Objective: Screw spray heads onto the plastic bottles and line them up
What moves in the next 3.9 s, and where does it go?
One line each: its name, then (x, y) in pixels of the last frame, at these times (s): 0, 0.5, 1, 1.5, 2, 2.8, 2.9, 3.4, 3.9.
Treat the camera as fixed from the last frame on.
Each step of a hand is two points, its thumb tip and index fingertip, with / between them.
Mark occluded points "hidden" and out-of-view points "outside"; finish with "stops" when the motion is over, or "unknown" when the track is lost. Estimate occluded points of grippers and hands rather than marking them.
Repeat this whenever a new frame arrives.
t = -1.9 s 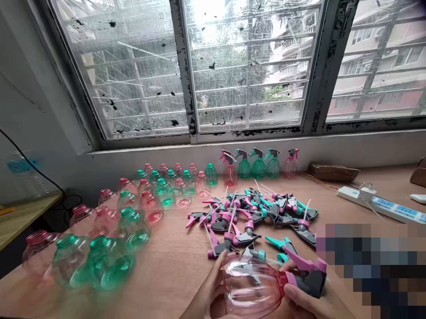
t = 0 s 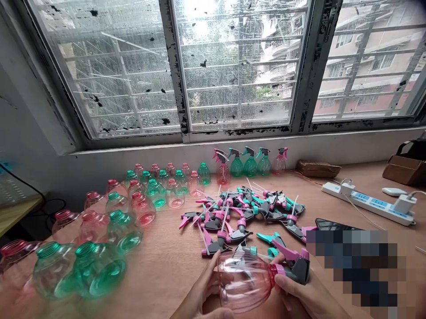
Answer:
right hand: (276, 273)/(272, 268) (275, 273)/(273, 271) (275, 274)/(271, 272) (275, 274)/(271, 271) (274, 275)/(271, 271) (275, 279)/(269, 269) (275, 277)/(269, 268) (275, 273)/(274, 275) (274, 274)/(275, 286)

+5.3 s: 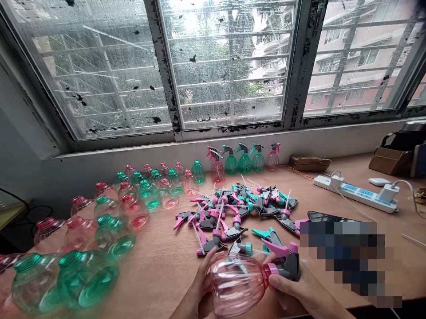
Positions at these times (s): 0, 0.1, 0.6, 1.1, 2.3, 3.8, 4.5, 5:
left hand: (221, 314)/(216, 250) outside/(214, 247) outside/(213, 248) outside/(213, 249) outside/(216, 250) (221, 311)/(214, 248) stops
right hand: (269, 274)/(272, 290) (269, 274)/(270, 286) (269, 269)/(268, 277) (269, 271)/(266, 275) (271, 266)/(270, 275) (270, 266)/(270, 264) stops

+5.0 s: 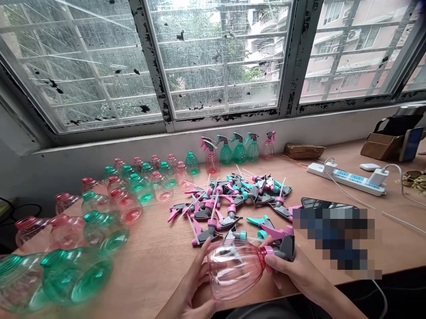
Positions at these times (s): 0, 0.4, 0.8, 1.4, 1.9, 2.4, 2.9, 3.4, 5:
clear pink plastic bottle: (236, 269) (236, 269) (234, 270) (235, 270) (238, 281) (236, 279) (230, 277) (223, 272) (227, 282)
pink and grey spray head: (283, 245) (283, 245) (282, 247) (283, 245) (282, 243) (284, 247) (283, 259) (290, 293) (289, 307)
left hand: (218, 300)/(208, 239) (218, 297)/(208, 239) (215, 299)/(208, 240) (218, 301)/(209, 240) outside/(218, 249) outside/(221, 256) (215, 313)/(209, 241) (197, 270)/(208, 243) outside/(195, 243)
right hand: (263, 255)/(264, 251) (264, 256)/(263, 252) (263, 259)/(262, 254) (264, 256)/(262, 250) (264, 255)/(265, 253) (265, 261)/(261, 253) (265, 276)/(255, 252) (257, 279)/(248, 268) outside/(263, 285)

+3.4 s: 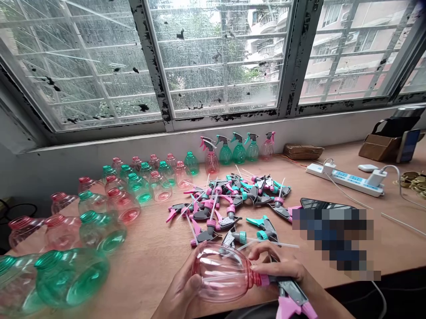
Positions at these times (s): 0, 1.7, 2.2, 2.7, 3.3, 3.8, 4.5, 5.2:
clear pink plastic bottle: (222, 273) (226, 282) (220, 293) (220, 298) (225, 159) stops
pink and grey spray head: (290, 294) (289, 310) (281, 304) (296, 289) (226, 141) (226, 144) (222, 143) (222, 143)
left hand: (196, 271)/(207, 243) outside/(193, 244) outside/(200, 259) outside/(202, 272) (224, 315)/(217, 255) (214, 283)/(221, 255) (211, 275)/(221, 253) (210, 285)/(220, 254)
right hand: (256, 280)/(247, 269) outside/(263, 287) outside/(257, 301) (265, 286)/(258, 276) (227, 148)/(229, 146) (230, 152)/(232, 150) (212, 142)/(217, 132) (162, 169)/(161, 165)

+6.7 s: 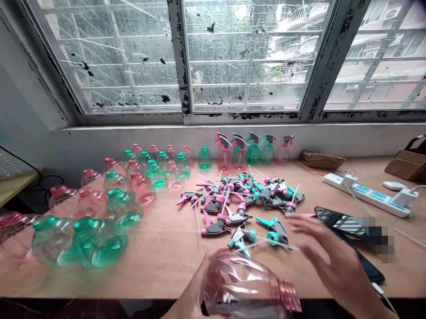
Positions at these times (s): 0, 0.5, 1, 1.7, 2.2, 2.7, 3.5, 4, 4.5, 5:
clear pink plastic bottle: (244, 287) (251, 291) (221, 251) (213, 247) (217, 250) (232, 266) (234, 256) stops
pink and grey spray head: (296, 215) (293, 213) (327, 217) (336, 230) (295, 240) (285, 268) (280, 261) (280, 260) (280, 258) (280, 256)
left hand: outside/(228, 251) outside/(234, 254) (211, 271)/(211, 233) (201, 259)/(202, 226) (206, 266)/(204, 227) (227, 293)/(211, 229) (223, 280)/(209, 226) (222, 279)/(207, 224) (223, 283)/(209, 224) (223, 283)/(209, 225)
right hand: (296, 248)/(287, 226) (287, 214)/(289, 204) (337, 220)/(320, 210) (343, 222)/(329, 219) (309, 239)/(290, 225) (271, 264)/(267, 256) (265, 256)/(261, 246) (263, 255)/(263, 251) (264, 257)/(263, 249) (265, 250)/(263, 243)

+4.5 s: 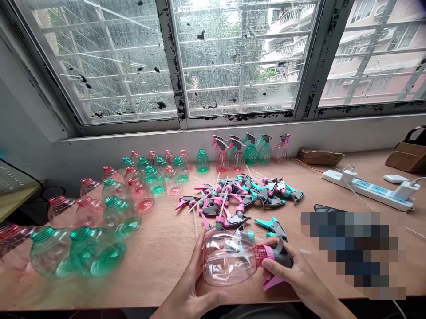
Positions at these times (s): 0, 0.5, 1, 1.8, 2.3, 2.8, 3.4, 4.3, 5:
right hand: (262, 259)/(262, 251) (263, 252)/(262, 245) (263, 254)/(262, 247) (264, 250)/(261, 243) (259, 259)/(257, 249) (260, 260)/(256, 249) (260, 255)/(260, 249) (261, 257)/(260, 251) (260, 261)/(258, 253)

